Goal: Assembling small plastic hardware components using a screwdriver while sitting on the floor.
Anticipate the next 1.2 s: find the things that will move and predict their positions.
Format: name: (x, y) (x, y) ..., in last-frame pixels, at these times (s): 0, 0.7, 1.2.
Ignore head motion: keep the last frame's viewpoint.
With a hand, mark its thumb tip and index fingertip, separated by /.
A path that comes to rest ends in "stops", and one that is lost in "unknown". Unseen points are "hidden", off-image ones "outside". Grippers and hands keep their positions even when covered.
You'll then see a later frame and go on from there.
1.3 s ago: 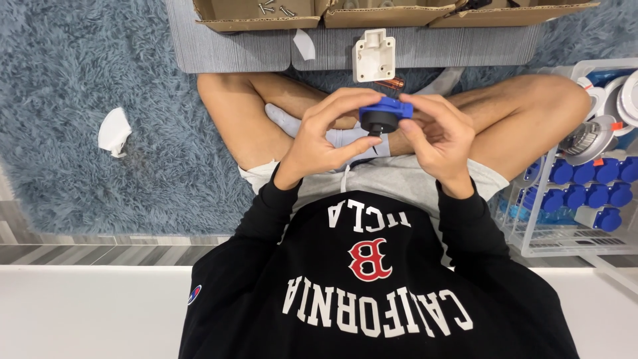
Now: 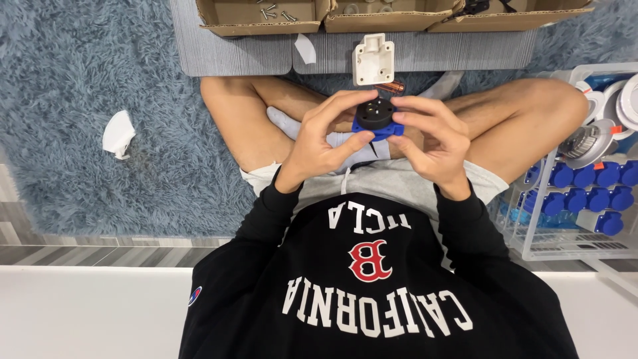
blue and black plastic component: (377, 118) (338, 12) hidden
left hand: (375, 136)/(377, 93) (347, 29)/outside outside
right hand: (386, 132)/(395, 113) (397, 125)/(404, 96) (397, 121)/(398, 98)

